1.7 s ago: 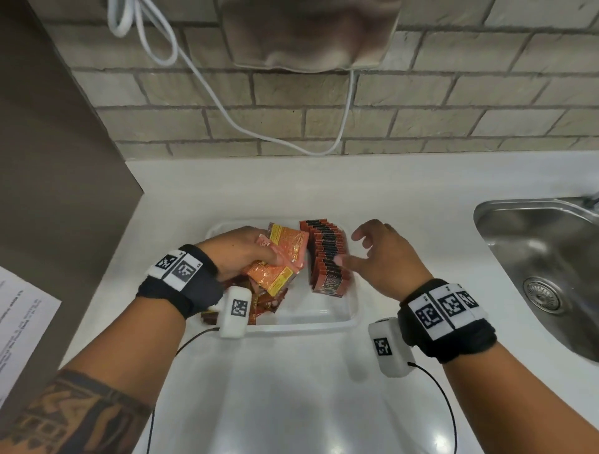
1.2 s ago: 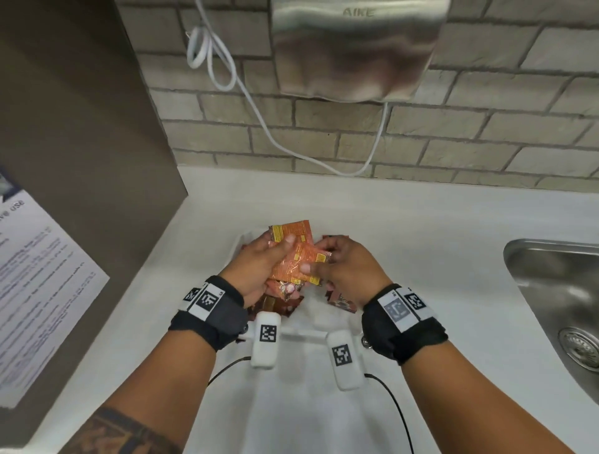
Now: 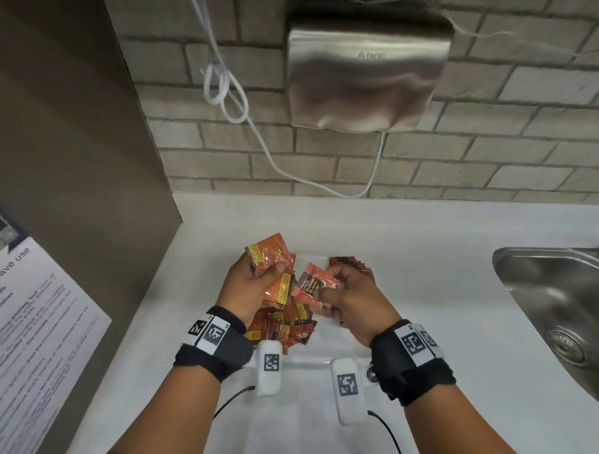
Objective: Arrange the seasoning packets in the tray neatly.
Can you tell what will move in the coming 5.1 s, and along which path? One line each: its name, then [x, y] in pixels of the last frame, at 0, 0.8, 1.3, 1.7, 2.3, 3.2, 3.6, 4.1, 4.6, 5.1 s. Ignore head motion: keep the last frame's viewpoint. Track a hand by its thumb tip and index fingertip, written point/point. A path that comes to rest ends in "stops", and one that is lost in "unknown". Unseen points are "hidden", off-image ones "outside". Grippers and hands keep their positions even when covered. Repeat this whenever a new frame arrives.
bunch of orange seasoning packets: [273, 267] [291, 278] [283, 278] [291, 267] [281, 283] [289, 275] [301, 269] [297, 265] [312, 266] [312, 278]
left hand: [282, 262]/[279, 254] [292, 280]/[295, 272] [287, 272]/[290, 264] [295, 264]/[294, 255] [282, 267]/[288, 260] [287, 253]/[290, 254] [289, 247]/[292, 247] [286, 248]/[300, 252] [302, 261]/[305, 248] [311, 273]/[306, 239]
right hand: [312, 298]/[318, 281] [314, 269]/[315, 258] [322, 271]/[313, 266] [299, 273]/[310, 251] [312, 266]/[309, 260] [317, 265]/[319, 235] [308, 274]/[311, 254] [307, 273]/[298, 261] [309, 266]/[321, 240] [316, 243]/[306, 261]

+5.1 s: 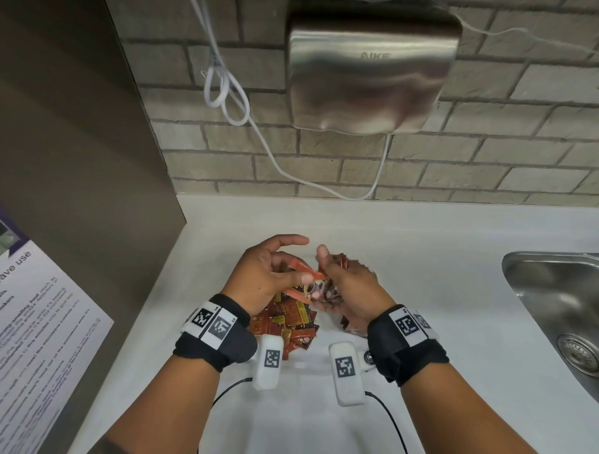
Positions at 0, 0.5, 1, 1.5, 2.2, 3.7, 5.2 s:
bunch of orange seasoning packets: [313, 284] [322, 287] [317, 293] [306, 270] [311, 271] hidden [310, 249]
left hand: [312, 278]/[308, 243] [336, 310]/[349, 259] [322, 309]/[342, 261] [322, 294]/[298, 219] [324, 279]/[324, 254] [308, 293]/[308, 294] [324, 259]/[333, 243]
right hand: [317, 248]/[308, 266] [311, 267]/[301, 268] [304, 281]/[297, 275] [310, 281]/[307, 283] [324, 260]/[321, 248] [334, 256]/[324, 264] [328, 236]/[327, 234]

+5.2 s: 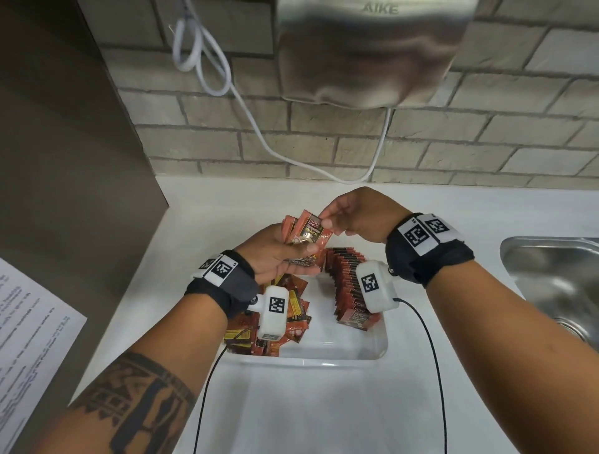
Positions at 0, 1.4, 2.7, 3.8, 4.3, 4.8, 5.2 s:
bunch of orange seasoning packets: [302, 238] hidden [300, 246] hidden hidden [310, 253] hidden
orange seasoning packet: hidden hidden [315, 242] [312, 256] [315, 257] hidden hidden
left hand: [318, 249]/[327, 231] [321, 288]/[306, 287] [320, 259]/[315, 253] [322, 283]/[304, 286] [313, 280]/[310, 281] [328, 252]/[332, 248] [308, 288]/[300, 296]
right hand: [322, 224]/[321, 222] [320, 250]/[319, 248] [327, 231]/[326, 231] [326, 247]/[322, 252] [320, 237]/[326, 238] [324, 238]/[326, 237] [334, 236]/[333, 238]

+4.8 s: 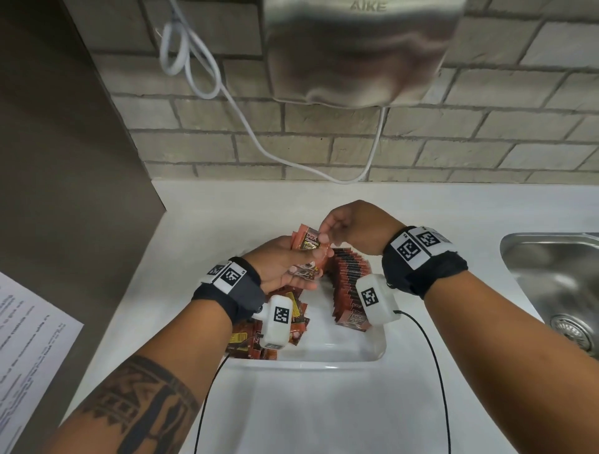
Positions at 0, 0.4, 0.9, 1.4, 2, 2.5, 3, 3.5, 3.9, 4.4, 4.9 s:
orange seasoning packet: [312, 245] [316, 254] [309, 259] [310, 259] hidden hidden hidden hidden hidden hidden hidden
orange seasoning packet: hidden hidden hidden hidden hidden [310, 243] [316, 260] stops
left hand: [323, 254]/[328, 249] [305, 290]/[297, 298] [320, 288]/[309, 289] [321, 286]/[311, 287] [313, 273]/[321, 266] [316, 263]/[311, 256] [308, 293]/[295, 296] [306, 285]/[306, 285] [299, 282]/[299, 286] [301, 272]/[298, 278] [268, 284]/[282, 268]
right hand: [319, 239]/[321, 238] [329, 237]/[329, 239] [324, 251]/[324, 253] [328, 248]/[324, 250] [310, 242]/[317, 245] [322, 231]/[325, 228] [324, 245]/[324, 248] [321, 255]/[320, 255] [319, 260]/[319, 254] [328, 244]/[324, 245] [290, 304]/[298, 309]

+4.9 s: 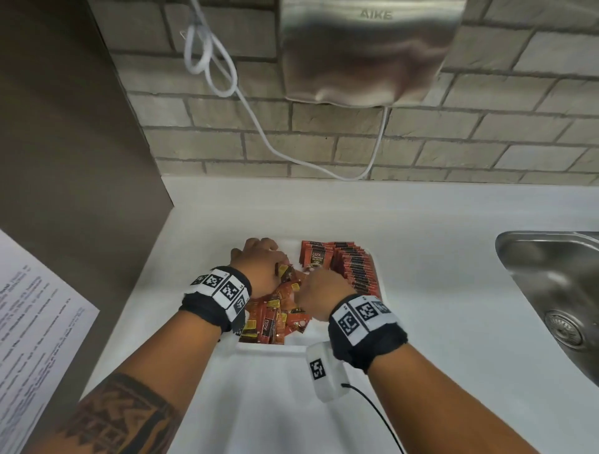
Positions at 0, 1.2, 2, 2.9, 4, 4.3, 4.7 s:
bunch of orange and black seasoning packets: [285, 286] [283, 279] [296, 262] [320, 248] [299, 250] [302, 243] [300, 244]
left hand: [276, 274]/[288, 260] [270, 282]/[279, 258] [277, 241]/[279, 239] [308, 254]/[303, 227] [297, 261]/[302, 225] [282, 245]/[287, 228] [295, 243]/[300, 231]
right hand: [298, 292]/[305, 297] [295, 283]/[302, 290] [303, 265]/[305, 263] [337, 239]/[344, 236] [302, 235]/[310, 208] [316, 225]/[325, 231] [299, 261]/[304, 253]

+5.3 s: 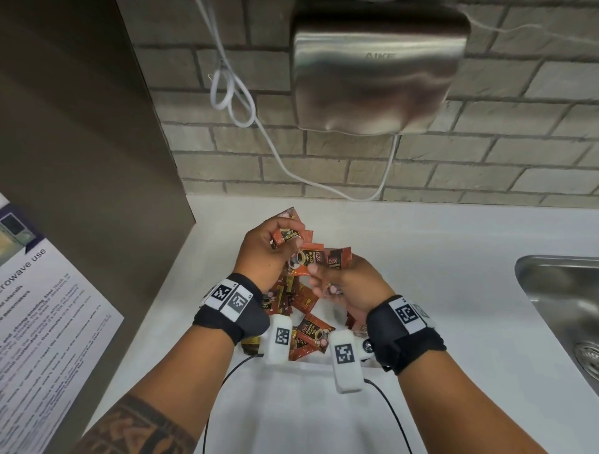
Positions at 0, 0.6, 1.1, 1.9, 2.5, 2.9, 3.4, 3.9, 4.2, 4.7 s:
bunch of orange and black seasoning packets: [305, 251] [307, 254] [309, 285] [328, 270] [324, 258] [317, 265] [319, 270] [306, 265] [309, 263] [314, 261]
left hand: [301, 239]/[304, 227] [306, 258]/[294, 226] [312, 289]/[318, 275] [311, 280]/[315, 261] [321, 271]/[302, 234] [321, 287]/[335, 240] [319, 284]/[338, 236] [324, 260]/[332, 242] [326, 264]/[326, 251] [332, 270]/[330, 249]
right hand: [309, 265]/[311, 271] [355, 230]/[348, 226] [310, 265]/[316, 245] [314, 248]/[309, 258] [306, 253]/[304, 252] [300, 268]/[294, 260] [311, 259]/[308, 261] [310, 266]/[306, 261] [321, 254]/[323, 245] [328, 241]/[328, 241]

